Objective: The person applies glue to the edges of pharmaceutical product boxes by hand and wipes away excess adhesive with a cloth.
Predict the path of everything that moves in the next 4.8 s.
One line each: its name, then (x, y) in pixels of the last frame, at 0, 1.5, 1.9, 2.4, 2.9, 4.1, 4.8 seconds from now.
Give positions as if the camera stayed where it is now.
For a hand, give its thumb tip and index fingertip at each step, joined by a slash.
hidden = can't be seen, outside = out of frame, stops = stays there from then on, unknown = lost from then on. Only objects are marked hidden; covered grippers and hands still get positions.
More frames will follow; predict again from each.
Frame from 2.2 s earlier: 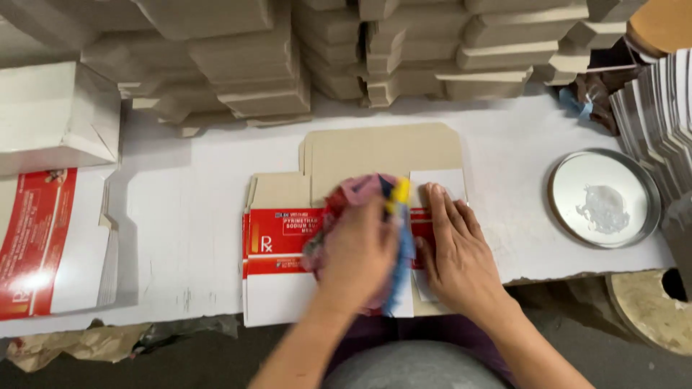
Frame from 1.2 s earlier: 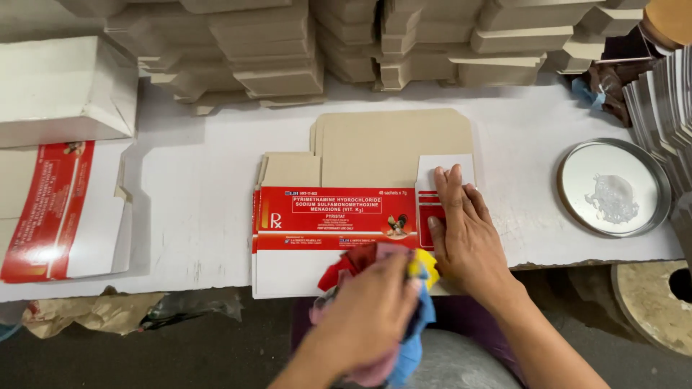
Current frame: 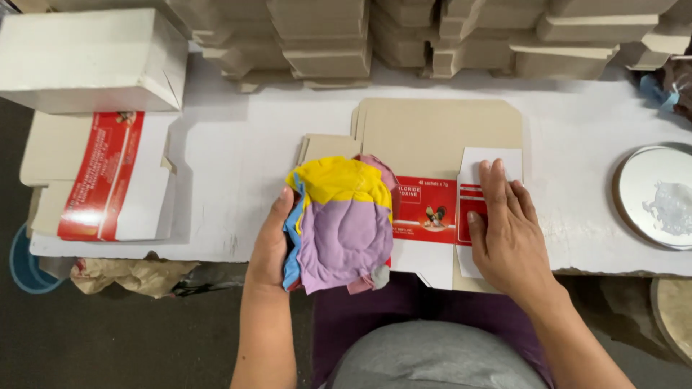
multicolored rag cloth: (341, 224) (195, 174) stops
left hand: (291, 191)/(322, 176) (308, 172)/(295, 144) (351, 191)/(346, 169) (359, 199)/(348, 174) (358, 189)/(337, 152) (375, 198)/(353, 171) (435, 190)/(424, 170)
right hand: (477, 213)/(497, 161) (468, 216)/(499, 161) (435, 252)/(498, 161) (441, 238)/(498, 152) outside (441, 249)/(482, 152) (639, 224)/outside

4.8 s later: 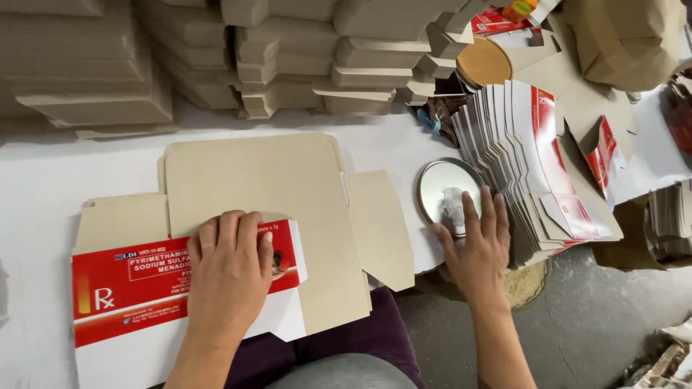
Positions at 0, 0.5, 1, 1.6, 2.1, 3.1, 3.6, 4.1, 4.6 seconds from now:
flat red and white medicine carton: (243, 240) (243, 240) (243, 240) (243, 240) (243, 240) (243, 240) (238, 253) (237, 243) (237, 243)
left hand: (270, 239)/(254, 219) (277, 235)/(261, 213) (274, 235)/(260, 216) (271, 235)/(258, 219) (270, 235)/(258, 222) (265, 238)/(259, 224) (269, 245)/(262, 230) (279, 242)/(260, 225) (280, 237)/(265, 208)
right hand: (435, 228)/(468, 193) (438, 227)/(458, 202) (316, 244)/(293, 226) (333, 278)/(300, 264) (340, 293)/(302, 282) (394, 270)/(403, 235) (323, 268)/(349, 201) (285, 288)/(305, 204) (278, 316)/(304, 201)

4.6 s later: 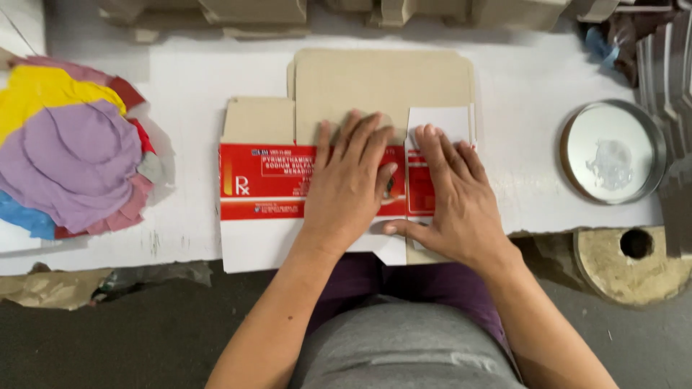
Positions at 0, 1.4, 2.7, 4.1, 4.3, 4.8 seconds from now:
flat red and white medicine carton: hidden hidden (345, 162) (365, 160) (367, 160) (361, 163)
left hand: (394, 165)/(385, 131) (421, 235)/(399, 232) (282, 191)/(272, 152) (306, 190)/(278, 134) (305, 191)/(277, 135) (374, 159)/(364, 139)
right hand: (382, 241)/(434, 128) (419, 181)/(429, 126) (388, 186)/(419, 105) (372, 238)/(399, 125) (370, 237)/(396, 125) (404, 214)/(438, 146)

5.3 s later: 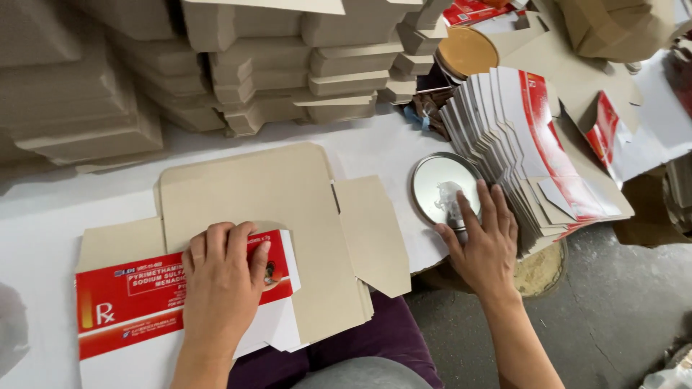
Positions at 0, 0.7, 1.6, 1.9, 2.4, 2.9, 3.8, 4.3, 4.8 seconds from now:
flat red and white medicine carton: (243, 254) (243, 254) (243, 254) (243, 254) (243, 254) (230, 260) stops
left hand: (267, 246)/(249, 229) (273, 249)/(258, 232) (268, 248)/(255, 235) (269, 249)/(255, 236) (262, 247)/(255, 238) (256, 247)/(255, 234) (282, 250)/(264, 209) (308, 322)/(294, 292) (305, 299)/(269, 230)
right hand: (439, 229)/(460, 196) (310, 258)/(293, 242) (328, 303)/(299, 292) (330, 307)/(297, 296) (407, 264)/(419, 224) (302, 260)/(295, 218) (298, 262)/(292, 215) (301, 261)/(289, 216) (260, 151)/(252, 81)

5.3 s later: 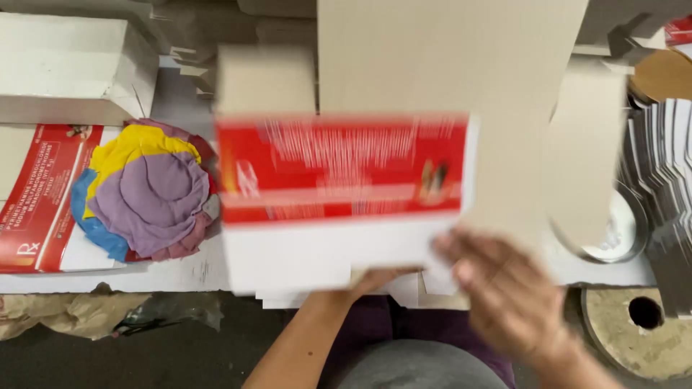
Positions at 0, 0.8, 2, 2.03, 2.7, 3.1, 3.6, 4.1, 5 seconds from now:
flat red and white medicine carton: (416, 140) (402, 210) (394, 216) stops
left hand: (429, 259)/(406, 192) (314, 193)/(314, 173) (393, 210)/(393, 189) (399, 210)/(398, 190) (417, 211)/(407, 195) (422, 210)/(412, 198) stops
right hand: (467, 259)/(463, 252) (408, 273)/(448, 189) (396, 286)/(437, 193) (399, 285)/(440, 194) (577, 250)/(609, 229) (532, 242)/(540, 211) (454, 231)/(436, 205) (459, 287)/(435, 265) (493, 281)/(482, 255)

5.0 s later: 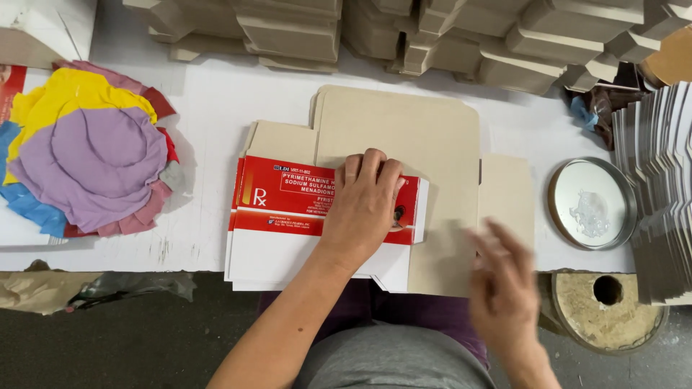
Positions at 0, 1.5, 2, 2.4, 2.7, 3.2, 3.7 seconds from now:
multicolored rag cloth: (86, 151) (86, 151) (86, 151) (177, 150) (356, 200) (347, 215) (343, 262)
left hand: (401, 183)/(396, 172) (403, 184)/(391, 173) (271, 151)/(266, 118) (207, 130)/(182, 98) (410, 212)/(410, 183) (413, 234)/(406, 184) (404, 294)/(403, 245)
right hand: (476, 261)/(468, 235) (384, 268)/(440, 166) (430, 218)/(444, 170) (429, 222)/(446, 173) (425, 225)/(454, 175) (429, 223)/(455, 170) (430, 220)/(454, 171)

